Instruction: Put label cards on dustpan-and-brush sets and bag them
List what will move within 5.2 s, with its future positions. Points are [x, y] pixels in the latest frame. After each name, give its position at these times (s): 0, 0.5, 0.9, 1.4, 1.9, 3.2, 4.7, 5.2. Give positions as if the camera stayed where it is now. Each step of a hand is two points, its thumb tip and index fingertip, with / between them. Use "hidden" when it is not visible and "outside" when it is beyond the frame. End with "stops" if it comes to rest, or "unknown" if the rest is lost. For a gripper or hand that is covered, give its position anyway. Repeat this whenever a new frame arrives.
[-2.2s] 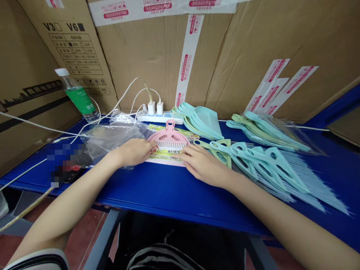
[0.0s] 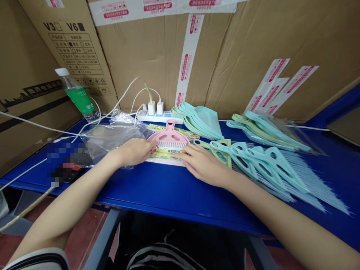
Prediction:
left hand: [151, 150]/[149, 153] [151, 150]/[150, 153] [152, 150]/[150, 153] [151, 149]/[150, 152] [156, 157]/[168, 158] [144, 150]/[142, 156] stops
right hand: [184, 160]/[170, 160] [184, 160]/[169, 159] [185, 161]/[168, 157] [184, 161]/[172, 159] [175, 164]/[168, 157] [188, 156]/[188, 158] stops

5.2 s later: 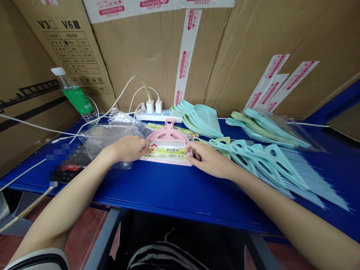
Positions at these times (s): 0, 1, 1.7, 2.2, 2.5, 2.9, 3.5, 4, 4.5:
pink dustpan-and-brush set in clear bag: [168, 144] [170, 142] [170, 142] [173, 142] [172, 141] [173, 142] [184, 146] [188, 149] [190, 141]
left hand: [145, 148]/[140, 155] [146, 150]/[140, 157] [145, 152]/[142, 159] [146, 156]/[146, 163] [145, 156]/[148, 163] [144, 157]/[148, 163] [149, 141]/[150, 146] [155, 136]/[149, 139] [157, 134]/[151, 143]
right hand: [188, 157]/[188, 157] [179, 151]/[191, 128] [180, 151]/[180, 147] [180, 147]/[179, 143] [185, 138]/[177, 141] [179, 145]/[178, 145] [196, 132]/[191, 131] [198, 129]/[199, 129] [198, 134]/[195, 116]

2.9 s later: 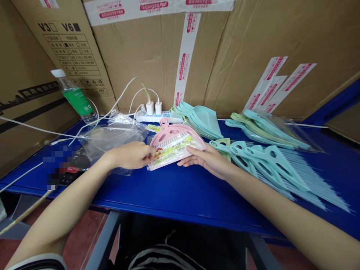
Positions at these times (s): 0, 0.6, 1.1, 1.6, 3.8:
pink dustpan-and-brush set in clear bag: [173, 143] [184, 147] [188, 151] [189, 143] hidden
left hand: [144, 159]/[148, 165] [149, 142]/[150, 148] [155, 138]/[149, 140] [157, 136]/[151, 145] [170, 145]/[165, 152]
right hand: [179, 147]/[178, 147] [196, 133]/[191, 132] [198, 131]/[199, 130] [198, 136]/[194, 118] unknown

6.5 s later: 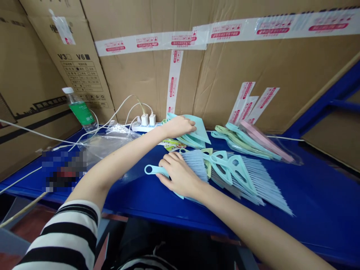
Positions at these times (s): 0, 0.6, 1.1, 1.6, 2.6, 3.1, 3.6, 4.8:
light blue hand brush: [184, 170] [183, 168] [173, 172] [156, 175] stops
light blue dustpan: [195, 127] [144, 151] [151, 178] [151, 178] [153, 177] [153, 178] [153, 178] [159, 178]
left hand: [188, 130]/[186, 134] [133, 165]/[135, 168] [133, 180]/[140, 177] [127, 157]/[132, 158] [129, 157]/[134, 161] [131, 161]/[135, 164] [133, 162]/[135, 164] [134, 159]/[138, 164]
right hand: [156, 173]/[160, 173] [160, 170]/[159, 167] [147, 171]/[151, 172] [135, 167]/[138, 168] [140, 189]/[139, 166] [141, 185]/[138, 167] [140, 185]/[138, 166] [166, 182]/[162, 163]

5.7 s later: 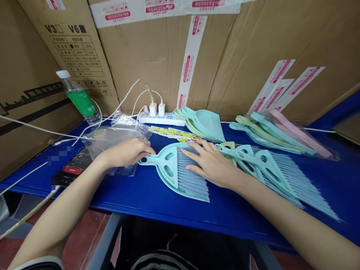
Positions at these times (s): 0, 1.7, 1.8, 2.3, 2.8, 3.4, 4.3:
yellow printed label card: hidden hidden [178, 137] [204, 177] [190, 172] stops
left hand: [151, 153]/[156, 162] [145, 152]/[146, 163] [145, 152]/[146, 163] [146, 153]/[149, 163] [147, 152]/[149, 163] [149, 153]/[151, 162] [149, 154]/[153, 162]
right hand: [183, 165]/[178, 152] [178, 129]/[174, 129] [175, 126]/[173, 126] [185, 156]/[185, 160] [189, 185]/[176, 153] [184, 187]/[178, 155] [185, 181]/[179, 151]

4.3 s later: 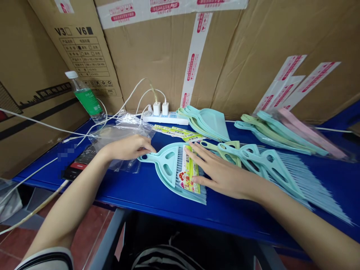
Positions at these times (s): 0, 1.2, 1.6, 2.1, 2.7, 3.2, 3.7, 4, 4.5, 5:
bunch of blue and green hand brushes: [271, 168] [271, 167] [271, 174] [269, 173] [267, 171] [265, 171] [260, 168] [256, 167] [252, 166] [255, 164]
right hand: [188, 178]/[182, 149] [213, 144]/[206, 141] [228, 151]/[223, 142] [233, 147]/[226, 147] [219, 143]/[214, 137] [227, 146]/[214, 140] [221, 145]/[211, 141] [218, 142]/[208, 139] [206, 147]/[199, 142] [207, 147]/[196, 143]

